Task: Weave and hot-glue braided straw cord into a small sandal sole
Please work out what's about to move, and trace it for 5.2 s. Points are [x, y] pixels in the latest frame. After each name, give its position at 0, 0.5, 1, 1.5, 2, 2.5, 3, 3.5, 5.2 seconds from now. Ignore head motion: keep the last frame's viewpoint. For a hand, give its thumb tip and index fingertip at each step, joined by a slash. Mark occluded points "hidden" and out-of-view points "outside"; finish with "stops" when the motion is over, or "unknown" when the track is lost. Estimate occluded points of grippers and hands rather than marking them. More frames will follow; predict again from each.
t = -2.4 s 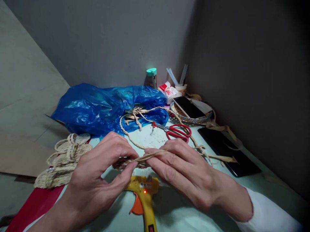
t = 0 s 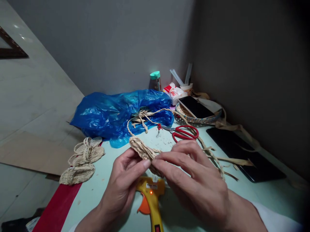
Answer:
woven straw sandal sole with braided cord: [148, 155] [147, 156] [144, 161] [142, 161] [141, 159] [142, 157] [143, 157] [145, 157] [142, 166]
left hand: [153, 159]/[153, 146] [150, 157]/[149, 150] [145, 162]/[145, 161] [145, 161]/[145, 161] [149, 158]/[148, 156] [149, 155]/[148, 151] [151, 156]/[150, 153] [152, 156]/[148, 158] [147, 165]/[151, 164]
right hand: [165, 169]/[153, 165] [170, 188]/[148, 174] [160, 170]/[154, 167] [161, 166]/[156, 169] [161, 167]/[154, 168] [160, 164]/[151, 157] [159, 164]/[148, 164] [163, 165]/[153, 171] [163, 173]/[153, 163]

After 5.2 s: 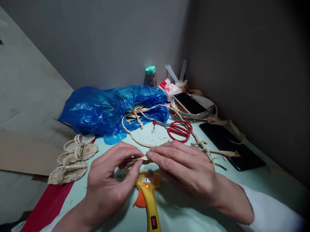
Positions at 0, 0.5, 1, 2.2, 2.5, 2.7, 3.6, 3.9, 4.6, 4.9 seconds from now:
woven straw sandal sole with braided cord: [138, 160] [138, 166] [142, 176] [139, 158] [140, 157] [139, 156] [140, 157] [140, 155] [143, 157] [140, 155]
left hand: [143, 160]/[147, 158] [129, 149]/[144, 153] [145, 174]/[147, 178] [142, 159]/[144, 160] [143, 160]/[145, 162] [142, 159]/[143, 158] [143, 162]/[141, 161] [142, 161]/[140, 157] [140, 157]/[143, 158] [138, 156]/[140, 156]
right hand: [159, 166]/[150, 157] [180, 181]/[151, 174] [165, 183]/[146, 181] [155, 156]/[142, 148] [154, 162]/[144, 159] [155, 165]/[148, 165] [145, 159]/[151, 162] [149, 161]/[149, 163] [148, 160]/[151, 158] [146, 162]/[145, 163]

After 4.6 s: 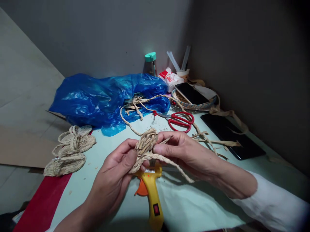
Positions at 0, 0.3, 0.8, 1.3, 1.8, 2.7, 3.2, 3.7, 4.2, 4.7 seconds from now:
woven straw sandal sole with braided cord: [145, 147] [142, 145] [144, 146] [144, 146] [144, 144] [146, 147] [155, 173] [154, 177] [148, 188] [117, 146]
red-handled scissors: [175, 120] [175, 120] [175, 120] [175, 120] [175, 120] [175, 120] [175, 120] [175, 120] [174, 122] [225, 143]
left hand: [142, 147]/[146, 148] [141, 146]/[142, 146] [143, 147]/[145, 148] [143, 148]/[145, 148] [141, 148]/[143, 145] [144, 153]/[142, 152] [148, 164]/[151, 164] [143, 167]/[149, 165] [127, 174]/[143, 172] [120, 148]/[118, 141]
right hand: [152, 150]/[154, 148] [149, 152]/[148, 153] [153, 162]/[149, 156] [157, 164]/[152, 170] [150, 151]/[155, 158] [151, 157]/[158, 155] [156, 160]/[161, 159] [167, 139]/[165, 137] [177, 126]/[177, 119] [206, 154]/[195, 138]

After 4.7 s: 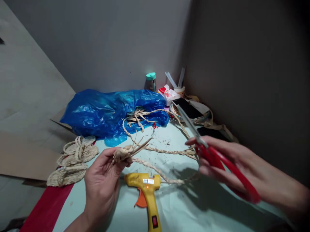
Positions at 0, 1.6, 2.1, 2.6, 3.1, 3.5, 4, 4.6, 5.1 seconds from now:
woven straw sandal sole with braided cord: [121, 155] [126, 147] [126, 148] [127, 151] [126, 151] [128, 147] [135, 147] [139, 152] [144, 155]
red-handled scissors: [211, 155] [174, 188] [172, 189] [169, 190] [165, 188] [165, 186] [172, 137] [168, 134] [168, 134]
left hand: [124, 157]/[123, 151] [134, 157]/[129, 150] [136, 158]/[128, 148] [136, 159]/[128, 151] [134, 157]/[126, 147] [135, 155]/[128, 147] [137, 154]/[133, 146] [137, 151]/[136, 143] [139, 157]/[143, 146]
right hand: [197, 164]/[189, 150] [167, 194]/[169, 216] [164, 198]/[171, 219] [157, 193]/[170, 214] [159, 189]/[164, 206] [156, 184]/[165, 199] [175, 137]/[171, 137] [144, 164]/[144, 170] [155, 163]/[153, 167]

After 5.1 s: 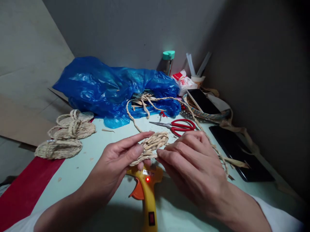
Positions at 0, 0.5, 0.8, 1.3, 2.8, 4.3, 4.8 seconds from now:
woven straw sandal sole with braided cord: [151, 146] [150, 149] [149, 148] [145, 142] [157, 153] [143, 220] [148, 210]
left hand: [146, 146]/[151, 134] [148, 152]/[151, 138] [147, 150]/[153, 138] [121, 125]/[150, 132] [161, 152]/[156, 150] [141, 208]/[164, 196] unknown
right hand: [163, 158]/[160, 161] [161, 152]/[167, 155] [162, 147]/[156, 134] [163, 144]/[160, 155] [163, 150]/[166, 157] unknown

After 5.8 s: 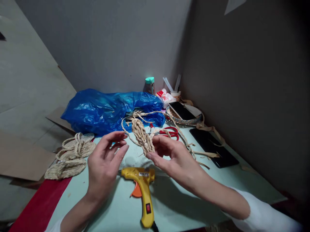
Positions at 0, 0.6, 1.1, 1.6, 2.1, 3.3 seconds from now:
woven straw sandal sole with braided cord: [144, 137] [133, 143] [135, 143] [138, 147] [139, 147] [141, 151]
left hand: [128, 144]/[125, 134] [139, 147]/[139, 142] [141, 150]/[142, 143] [144, 155]/[146, 151] [144, 155]/[146, 155] [147, 158]/[150, 154]
right hand: [147, 154]/[148, 153] [147, 150]/[148, 156] [147, 146]/[144, 153] [147, 156]/[139, 155] [149, 151]/[140, 154] [145, 153]/[151, 144]

